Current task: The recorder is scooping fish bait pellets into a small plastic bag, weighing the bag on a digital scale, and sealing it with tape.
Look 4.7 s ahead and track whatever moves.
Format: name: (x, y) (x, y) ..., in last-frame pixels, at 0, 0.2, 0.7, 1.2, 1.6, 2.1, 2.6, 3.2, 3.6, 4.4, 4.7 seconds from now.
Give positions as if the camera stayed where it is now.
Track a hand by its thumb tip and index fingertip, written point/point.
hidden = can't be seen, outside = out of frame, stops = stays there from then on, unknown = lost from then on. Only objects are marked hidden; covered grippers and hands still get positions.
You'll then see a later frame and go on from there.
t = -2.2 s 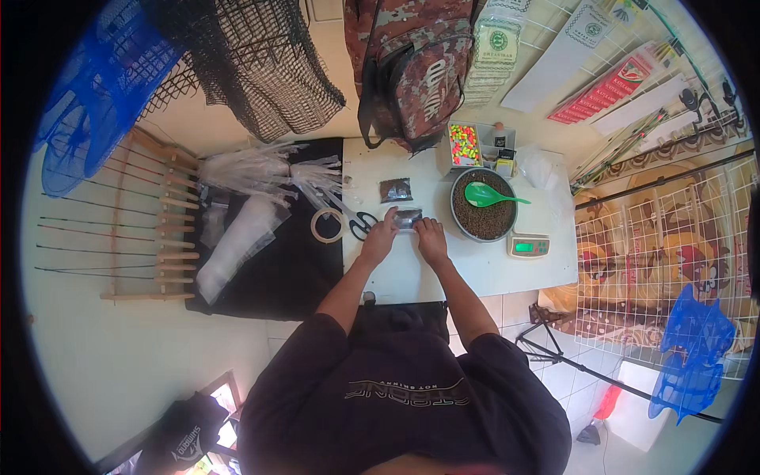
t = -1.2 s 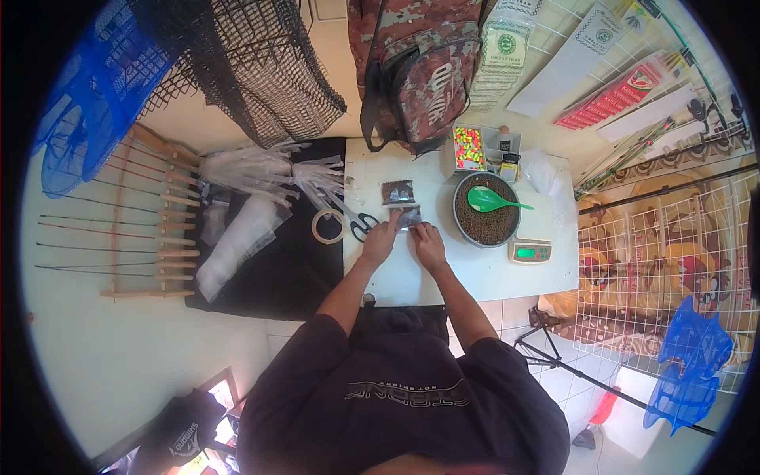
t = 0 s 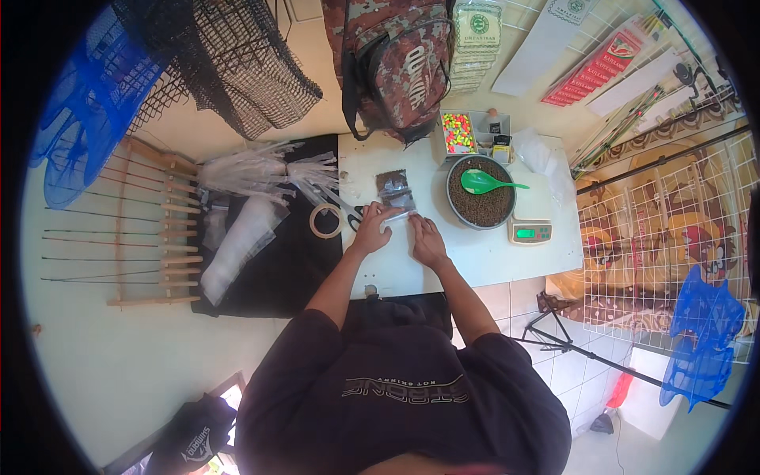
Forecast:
left hand: (385, 231)/(401, 211) (386, 231)/(403, 213) (395, 222)/(400, 213) (388, 219)/(402, 209) (384, 220)/(400, 206) (394, 216)/(398, 201) stops

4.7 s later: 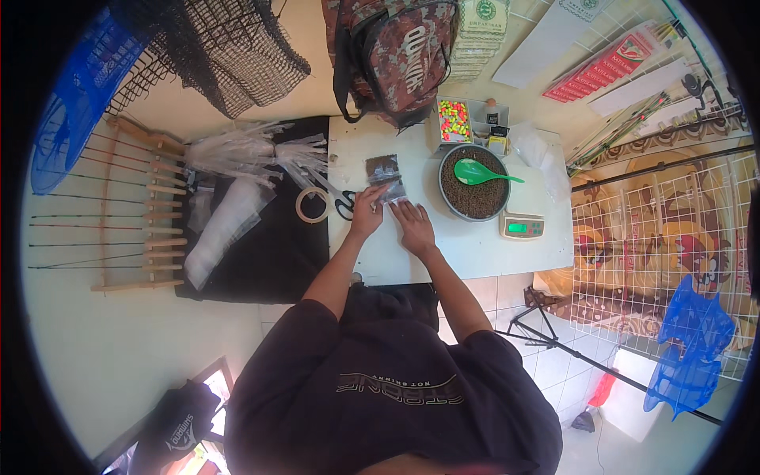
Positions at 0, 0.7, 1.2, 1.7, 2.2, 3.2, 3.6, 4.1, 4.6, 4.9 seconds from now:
left hand: (379, 204)/(388, 185) (378, 201)/(386, 182) (381, 207)/(387, 179) (385, 205)/(386, 175) (388, 202)/(386, 174) (384, 191)/(375, 170) (384, 188)/(373, 169) (381, 184)/(373, 169) (382, 209)/(381, 200) (379, 206)/(377, 201)
right hand: (406, 229)/(392, 202) (406, 230)/(392, 205) (404, 230)/(391, 206) (404, 231)/(391, 206) (404, 230)/(391, 205) (404, 232)/(392, 206) (404, 231)/(392, 206) (405, 231)/(391, 205) (407, 222)/(399, 202) (401, 214)/(396, 201)

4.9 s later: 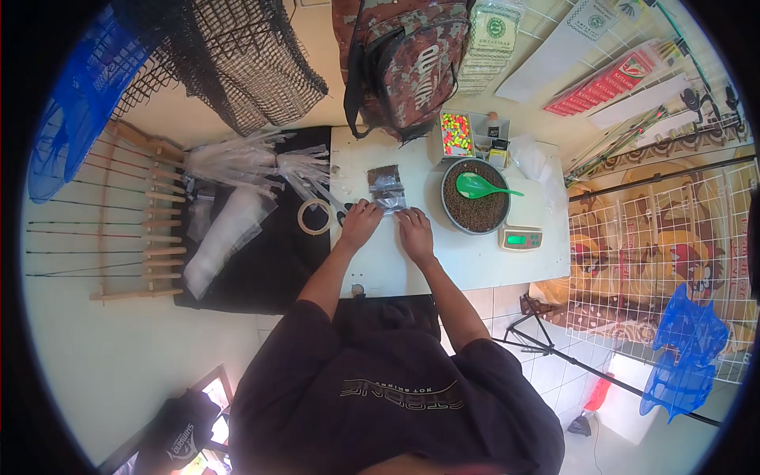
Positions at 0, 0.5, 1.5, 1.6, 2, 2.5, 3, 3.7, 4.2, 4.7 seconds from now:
small clear bag of pellets: (391, 201) (388, 206) (386, 222) (386, 221) (389, 216) (389, 214) (388, 217) (386, 191) (385, 182) (369, 183)
small clear bag of pellets: (384, 177) (384, 177) (384, 177) (384, 177) (384, 177) (384, 177) (384, 177) (384, 177) (384, 177) (368, 175)
left hand: (380, 217)/(379, 212) (382, 216)/(381, 210) (376, 215)/(378, 212) (375, 210)/(375, 195) (379, 235)/(383, 213) (380, 232)/(383, 210) (378, 211)/(373, 201) (376, 193)/(372, 186) (375, 198)/(373, 180) (357, 199)/(354, 181)
right hand: (402, 226)/(397, 213) (395, 213)/(394, 208) (401, 212)/(398, 211) (402, 208)/(400, 198) (401, 234)/(397, 212) (402, 230)/(395, 208) (400, 213)/(401, 201) (401, 189)/(399, 183) (398, 192)/(401, 175) (379, 202)/(382, 179)

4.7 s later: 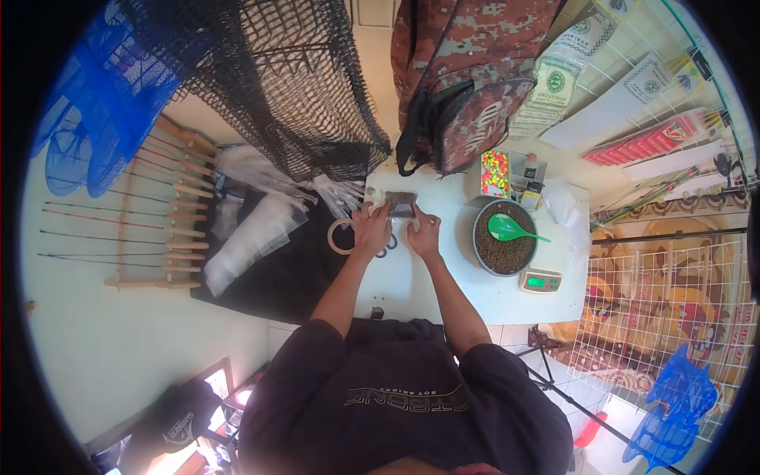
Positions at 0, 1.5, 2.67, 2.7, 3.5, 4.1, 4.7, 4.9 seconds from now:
small clear bag of pellets: (401, 207) (386, 207) stops
left hand: (387, 222)/(386, 203) (368, 233)/(375, 210) (361, 249)/(373, 237) (360, 250)/(372, 238) (367, 231)/(371, 213) (366, 232)/(372, 212) (377, 244)/(379, 229) (383, 245)/(387, 235)
right hand: (409, 226)/(414, 205) (390, 225)/(398, 205) (395, 240)/(389, 224) (395, 240)/(389, 224) (396, 222)/(393, 202) (396, 226)/(396, 203) (412, 243)/(416, 220) (423, 245)/(426, 225)

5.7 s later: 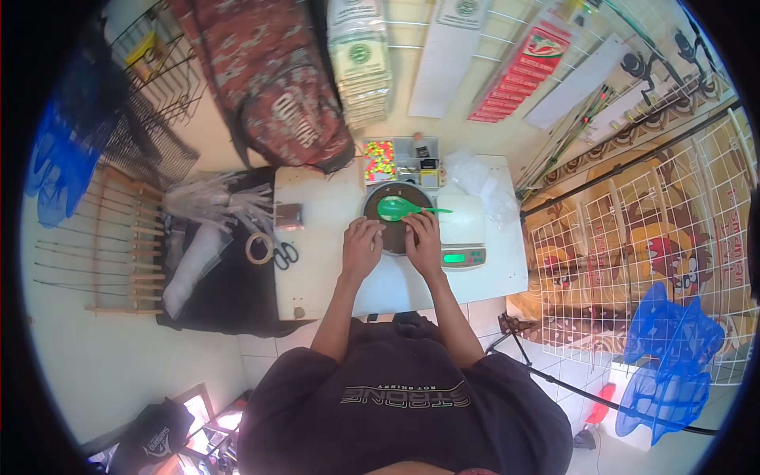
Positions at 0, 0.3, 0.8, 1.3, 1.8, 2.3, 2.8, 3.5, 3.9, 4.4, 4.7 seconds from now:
empty clear plastic bag: hidden hidden hidden hidden (488, 213) (502, 192) (492, 167) (403, 194) (392, 180) (372, 186) (364, 177)
left hand: (378, 235)/(382, 227) (410, 227)/(412, 220) (440, 211)/(444, 205) (482, 209)/(486, 199) (475, 208)/(466, 193) (497, 187)/(499, 168) (464, 154)/(463, 151) (374, 213)/(367, 196) (358, 204)/(356, 196) (365, 183)/(359, 174) (367, 186)/(348, 168)
right hand: (411, 229)/(406, 218) (446, 224)/(444, 212) (473, 217)/(472, 207) (490, 209)/(490, 196) (494, 208)/(491, 204) (506, 176)/(503, 172) (493, 187)/(501, 152) (434, 168)/(432, 164) (425, 149)/(426, 144) (382, 205)/(384, 191) (381, 184)/(379, 179)

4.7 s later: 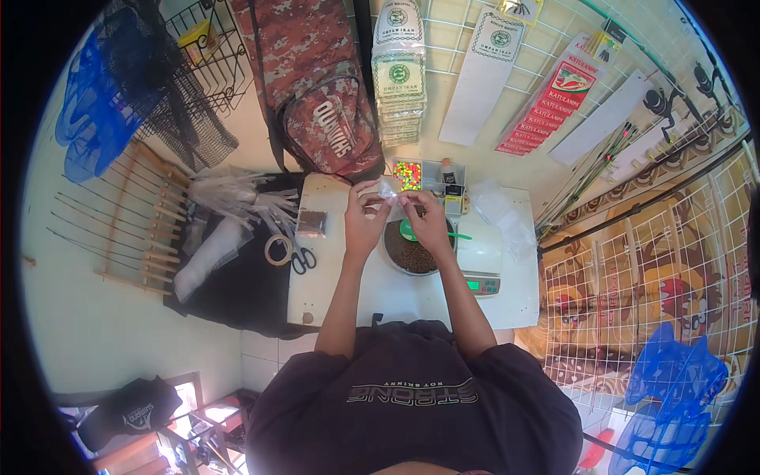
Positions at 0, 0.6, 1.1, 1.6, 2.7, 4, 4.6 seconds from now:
empty clear plastic bag: (388, 194) (380, 200) (383, 202) (399, 205) (407, 218) (406, 229) (403, 228)
left hand: (391, 202)/(374, 182) (378, 200)/(365, 179) (379, 205)/(374, 185) (395, 205)/(384, 189) (397, 213)/(399, 202) (401, 214)/(405, 210) (402, 214)/(406, 211)
right hand: (404, 202)/(403, 197) (394, 206)/(391, 197) (395, 210)/(396, 200) (412, 202)/(410, 197) (415, 213)/(413, 205) (415, 218)/(413, 208) (416, 223)/(418, 216)

